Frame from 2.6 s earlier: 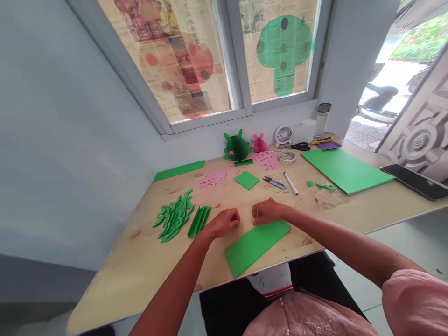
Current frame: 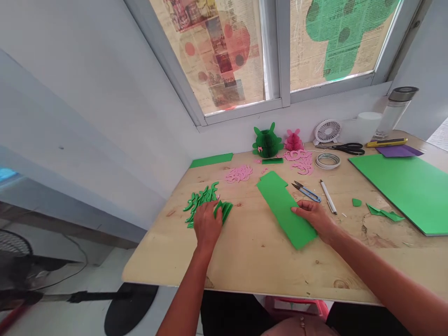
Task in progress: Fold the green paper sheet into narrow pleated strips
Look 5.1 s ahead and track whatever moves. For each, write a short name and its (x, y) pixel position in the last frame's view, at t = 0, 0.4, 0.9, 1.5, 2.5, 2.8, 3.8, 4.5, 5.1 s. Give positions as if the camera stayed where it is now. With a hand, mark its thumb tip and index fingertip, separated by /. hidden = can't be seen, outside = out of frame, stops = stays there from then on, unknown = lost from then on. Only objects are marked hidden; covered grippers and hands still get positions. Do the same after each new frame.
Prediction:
long green paper sheet: (287, 213) (302, 196) (302, 196) (302, 198) (300, 203) (297, 205) (300, 211) stops
small green paper piece with tab: (275, 178) (272, 181) (270, 181) (268, 180) (282, 182) (284, 185) (294, 187) stops
left hand: (219, 208)/(221, 202) (275, 194)/(272, 190) (271, 192)/(273, 195) (265, 185)/(267, 187) (284, 194)/(285, 195) (280, 194)/(271, 183) (288, 193)/(288, 189) (291, 196)/(289, 188) (292, 197)/(288, 188)
right hand: (291, 210)/(294, 211) (305, 197)/(307, 200) (305, 197)/(306, 200) (305, 197)/(306, 200) (303, 199)/(303, 202) (301, 200)/(302, 204) (303, 199)/(296, 196) stops

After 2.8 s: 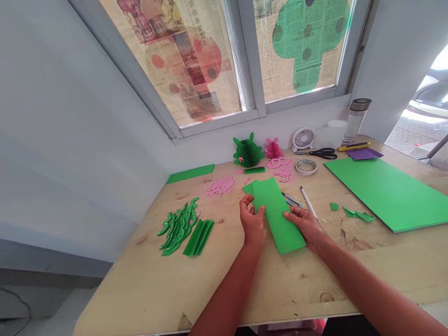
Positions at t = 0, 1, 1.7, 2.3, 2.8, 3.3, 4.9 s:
long green paper sheet: (279, 217) (281, 223) (282, 224) (282, 225) (284, 225) (283, 224) (281, 223)
left hand: (261, 206)/(252, 196) (269, 206)/(269, 201) (272, 209)/(270, 200) (272, 210)/(269, 200) stops
right hand: (282, 212)/(284, 215) (284, 211)/(277, 207) (284, 211)/(279, 207) (283, 212)/(279, 210) stops

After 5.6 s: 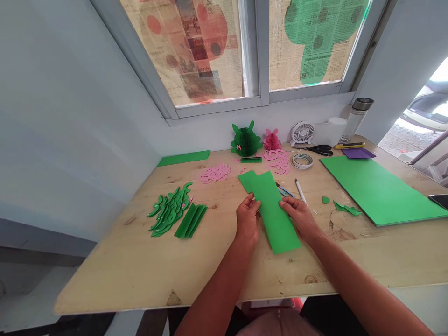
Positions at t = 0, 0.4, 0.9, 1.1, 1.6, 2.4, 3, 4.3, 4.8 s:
long green paper sheet: (276, 213) (275, 213) (273, 218) (272, 218) (264, 221) (264, 224) (284, 235) (302, 252) (295, 255)
small green paper piece with tab: (266, 189) (265, 188) (264, 190) (263, 190) (305, 178) (328, 187) stops
left hand: (264, 201)/(257, 193) (266, 202)/(260, 194) (261, 206)/(257, 199) (257, 207)/(254, 201) (250, 209)/(245, 201) (251, 210)/(239, 200) (278, 236)/(271, 214) (287, 247)/(291, 240) (278, 233)/(281, 232)
right hand: (278, 203)/(278, 207) (277, 202)/(279, 209) (276, 203)/(283, 214) (275, 205)/(284, 216) (313, 184)/(312, 193) (311, 235)/(296, 236) (292, 233)/(283, 220) (315, 246)/(307, 235) (302, 234)/(298, 232)

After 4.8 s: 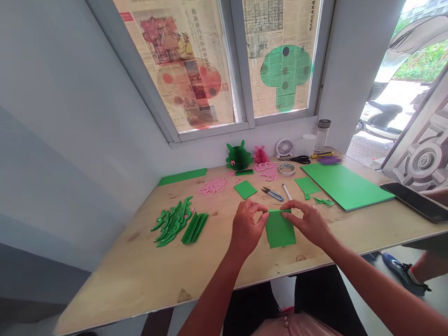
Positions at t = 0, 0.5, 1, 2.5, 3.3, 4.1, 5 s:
long green paper sheet: (280, 228) (278, 229) (282, 233) (290, 227) (293, 217) (329, 195) (333, 184)
left hand: (266, 214)/(269, 213) (275, 210)/(276, 217) (275, 211)/(276, 219) (288, 206)/(282, 213) (278, 198)/(290, 203) (301, 210)/(297, 204) (299, 216)/(304, 217)
right hand: (284, 212)/(282, 213) (279, 209)/(279, 213) (278, 210)/(278, 216) (299, 203)/(293, 209) (303, 203)/(304, 213) (331, 186)/(326, 186) (332, 175)/(330, 173)

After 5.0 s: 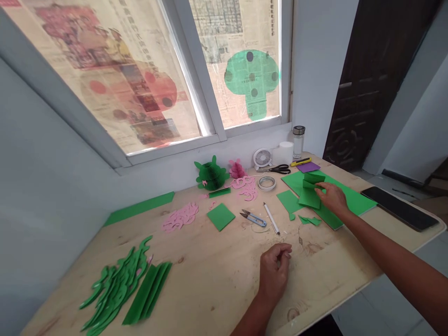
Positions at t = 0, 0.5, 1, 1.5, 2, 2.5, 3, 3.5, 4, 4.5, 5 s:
long green paper sheet: (318, 196) (317, 194) (317, 192) (317, 199) (313, 195) (297, 182) (303, 184) stops
thin white tape roll: (267, 183) (267, 183) (267, 183) (267, 183) (267, 183) (267, 183) (267, 183) (267, 182) (266, 180) (299, 174) (301, 177)
left hand: (287, 253)/(294, 251) (286, 251)/(293, 249) (286, 251)/(293, 249) (285, 249)/(291, 250) (284, 249)/(290, 250) (283, 248)/(290, 247) (272, 220)/(275, 219) (264, 190)/(266, 187) (266, 185)/(267, 186) (297, 181)/(298, 180) (288, 193)/(292, 191)
right hand: (316, 188)/(314, 184) (311, 197)/(310, 181) (307, 205)/(303, 193) (308, 174)/(307, 178) (318, 171)/(316, 167) (288, 198)/(278, 193) (301, 189)/(298, 185) (299, 191)/(297, 187) (297, 193)/(294, 190) stops

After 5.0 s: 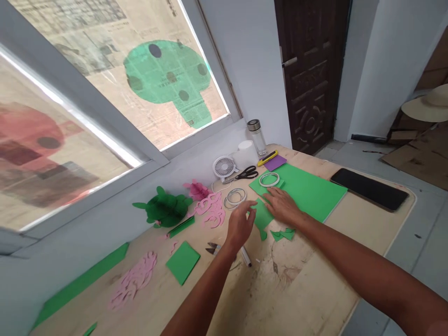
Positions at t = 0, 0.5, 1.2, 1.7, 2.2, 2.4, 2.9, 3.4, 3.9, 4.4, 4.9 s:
white pen: (246, 256) (246, 256) (246, 256) (246, 256) (246, 256) (246, 256) (235, 245) (265, 219) (247, 229) (240, 238) (242, 240)
left hand: (253, 211)/(258, 204) (217, 327)/(223, 309) outside outside outside outside outside (211, 335)/(223, 318) (219, 274)/(227, 272) (238, 309)/(244, 309) (226, 290)/(231, 270)
right hand: (266, 204)/(263, 198) (266, 203)/(261, 196) (265, 204)/(261, 198) (267, 203)/(263, 197) (264, 208)/(260, 201) (251, 228)/(249, 221) (243, 248)/(238, 235) (271, 226)/(267, 211) (253, 232)/(249, 221) (255, 246)/(251, 237) (259, 289)/(252, 276)

